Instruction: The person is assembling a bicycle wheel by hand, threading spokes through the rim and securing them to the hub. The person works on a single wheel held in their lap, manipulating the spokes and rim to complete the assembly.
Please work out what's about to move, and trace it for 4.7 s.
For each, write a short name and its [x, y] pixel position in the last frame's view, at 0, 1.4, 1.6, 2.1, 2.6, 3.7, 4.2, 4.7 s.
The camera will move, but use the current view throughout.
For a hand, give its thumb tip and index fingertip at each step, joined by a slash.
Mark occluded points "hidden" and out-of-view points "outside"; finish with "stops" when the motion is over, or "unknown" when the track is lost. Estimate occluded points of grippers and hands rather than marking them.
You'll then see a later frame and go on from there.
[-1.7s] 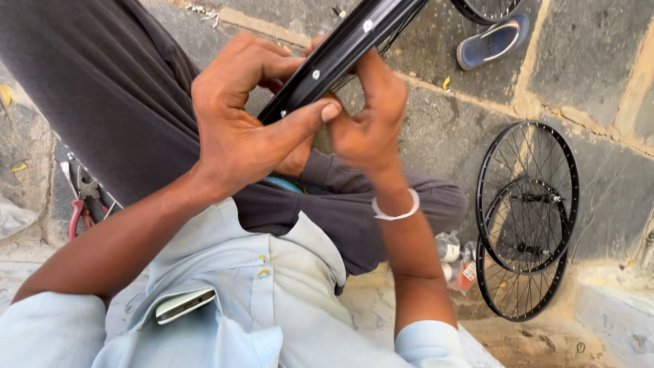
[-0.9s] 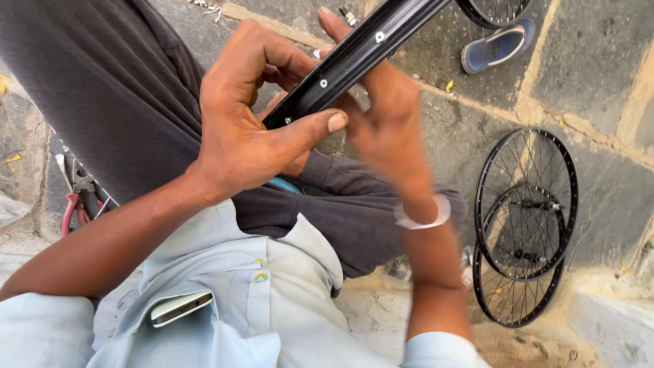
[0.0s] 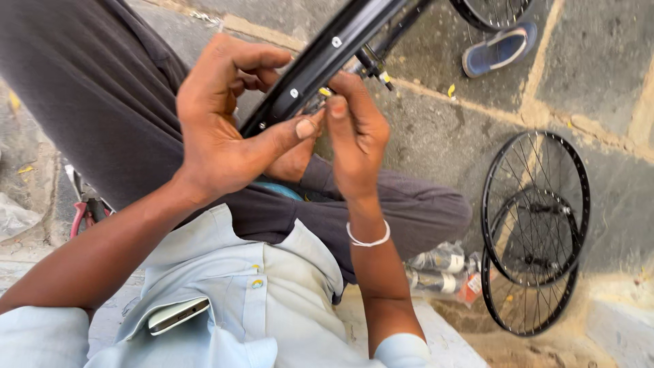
black spoked bicycle wheel: [329, 53] [328, 56] [336, 58] [335, 57] [341, 64] [354, 56] [330, 41] [314, 45]
left hand: [309, 120]/[281, 64] [322, 109]/[297, 68] [320, 120]/[307, 78] [317, 125]/[311, 69] [320, 134]/[321, 84] [327, 126]/[303, 84] [320, 96]/[310, 33] [307, 101]/[286, 56]
right hand: [330, 95]/[326, 69] [307, 84]/[344, 54] [299, 114]/[329, 85] [294, 115]/[326, 91] [304, 121]/[343, 97] [327, 117]/[322, 76] [322, 100]/[335, 79] [309, 100]/[306, 37]

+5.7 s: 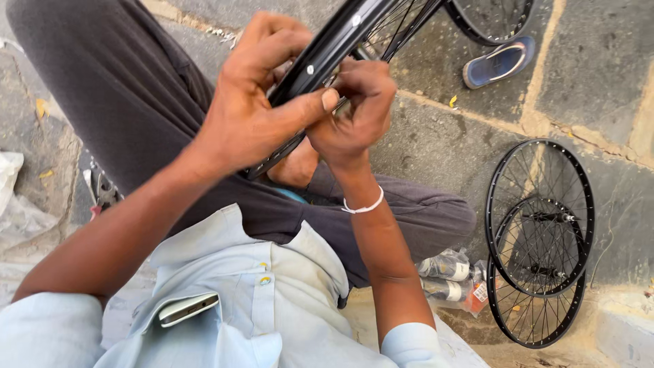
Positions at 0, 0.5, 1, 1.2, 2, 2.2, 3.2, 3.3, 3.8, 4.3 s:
black spoked bicycle wheel: [332, 49] [344, 42] [348, 52] [356, 50] [346, 42] [368, 39] [352, 50] [352, 47] [356, 52] [351, 47]
left hand: [326, 104]/[321, 59] [327, 100]/[305, 70] [327, 107]/[311, 64] [327, 106]/[306, 52] [330, 100]/[311, 39] [343, 89]/[338, 40] [324, 119]/[320, 74] [328, 122]/[329, 70] [330, 124]/[313, 89] [327, 119]/[309, 72]
right hand: [314, 72]/[345, 62] [316, 80]/[336, 38] [340, 92]/[346, 48] [313, 76]/[346, 54] [304, 85]/[336, 68] [326, 81]/[347, 65] [317, 114]/[334, 84] [324, 98]/[345, 67] [319, 118]/[334, 54] [313, 91]/[343, 73]

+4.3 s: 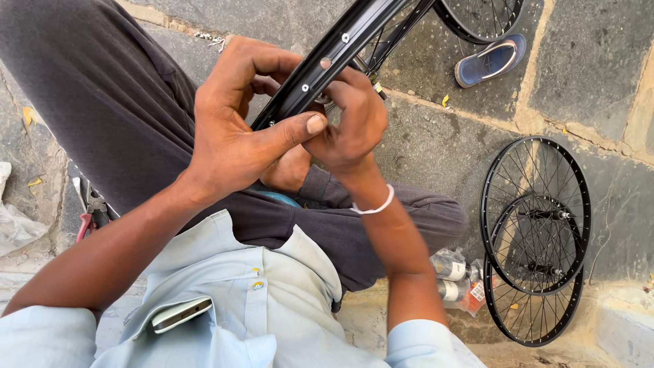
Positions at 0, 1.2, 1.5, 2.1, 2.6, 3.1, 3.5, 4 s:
black spoked bicycle wheel: [337, 53] [331, 51] [329, 53] [325, 47] [325, 52] [319, 46] [313, 36] [329, 47]
small metal spoke wrench: hidden [319, 106] [309, 112] [319, 102] [327, 95] [313, 108] [319, 64] [316, 94]
left hand: [315, 126]/[296, 80] [301, 115]/[268, 72] [304, 132]/[294, 84] [302, 120]/[279, 74] [302, 126]/[288, 85] [286, 119]/[261, 74] [309, 78]/[289, 26] [302, 115]/[277, 76]
right hand: [303, 98]/[331, 79] [287, 92]/[317, 75] [295, 105]/[313, 81] [305, 88]/[317, 64] [322, 105]/[334, 88] [285, 88]/[313, 78] [320, 93]/[328, 81] [298, 100]/[295, 49]

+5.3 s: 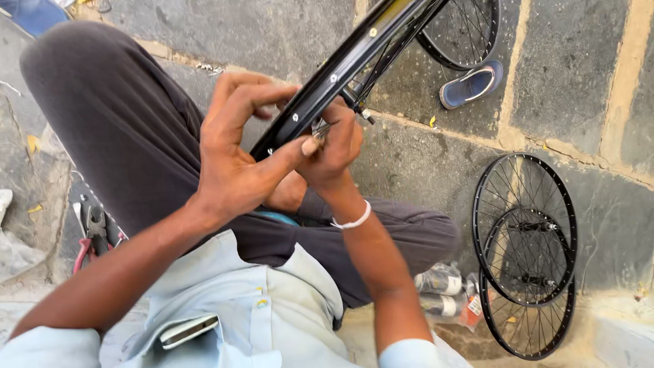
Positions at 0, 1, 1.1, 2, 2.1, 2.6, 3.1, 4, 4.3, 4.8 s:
black spoked bicycle wheel: [339, 74] [336, 79] [336, 80] [318, 75] [325, 78] [291, 68] [311, 77] [294, 77] [300, 84] [300, 83]
small metal spoke wrench: [320, 130] hidden hidden hidden [310, 132] [319, 110] [319, 106] [319, 98] [300, 119] [297, 118]
left hand: [309, 143]/[290, 91] [302, 152]/[280, 124] [302, 156]/[286, 119] [296, 143]/[270, 114] [296, 150]/[273, 109] [293, 103]/[272, 72] [290, 145]/[267, 122] [298, 121]/[279, 82] [289, 135]/[264, 98] [294, 137]/[283, 95]
right hand: [288, 119]/[312, 92] [296, 146]/[299, 108] [287, 135]/[309, 110] [290, 133]/[293, 99] [283, 128]/[301, 106] [308, 126]/[332, 109] [288, 145]/[279, 100] [308, 118]/[326, 97] [295, 137]/[289, 80] [269, 136]/[290, 112]

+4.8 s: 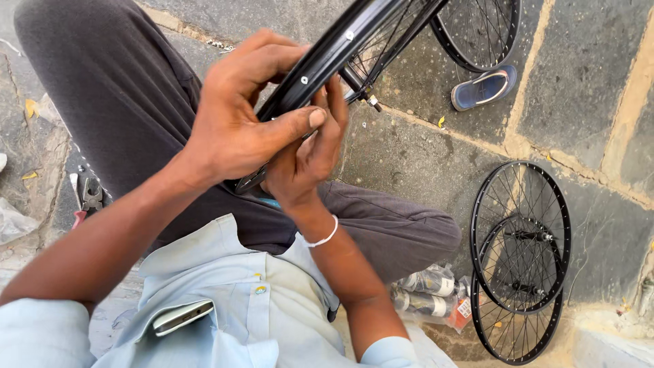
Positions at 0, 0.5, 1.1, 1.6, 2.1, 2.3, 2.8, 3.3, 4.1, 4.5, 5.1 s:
black spoked bicycle wheel: [332, 59] [337, 45] [343, 57] [343, 56] [341, 69] [353, 73] [333, 56] [343, 72] [346, 70] [354, 74] [354, 69]
small metal spoke wrench: [323, 97] [322, 96] hidden hidden hidden hidden hidden hidden hidden hidden [332, 116]
left hand: [319, 116]/[313, 71] [318, 107]/[292, 59] [327, 111]/[302, 73] [330, 89]/[315, 37] [308, 130]/[286, 77] [322, 135]/[305, 102] [328, 108]/[309, 44] [318, 129]/[299, 92] [322, 125]/[307, 89] [324, 137]/[316, 74] [328, 125]/[310, 72]
right hand: [292, 112]/[317, 90] [290, 84]/[328, 74] [314, 88]/[322, 59] [334, 93]/[349, 74] [326, 127]/[333, 80] [323, 120]/[328, 87] [315, 121]/[337, 99] [325, 126]/[319, 82] [311, 103]/[332, 69] [310, 121]/[327, 100] [314, 111]/[335, 86]

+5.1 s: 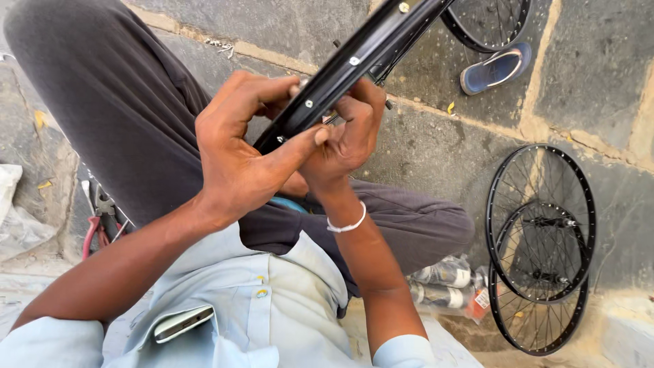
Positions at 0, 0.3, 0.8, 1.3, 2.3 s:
black spoked bicycle wheel: [349, 66] [350, 68] [333, 71] [338, 72] [325, 67]
left hand: [324, 129]/[302, 74] [328, 128]/[314, 58] [307, 146]/[279, 106] [302, 144]/[285, 106] [319, 115]/[293, 66]
right hand: [310, 115]/[331, 86] [318, 124]/[330, 108] [316, 149]/[317, 96] [299, 111]/[320, 92] [321, 115]/[311, 46]

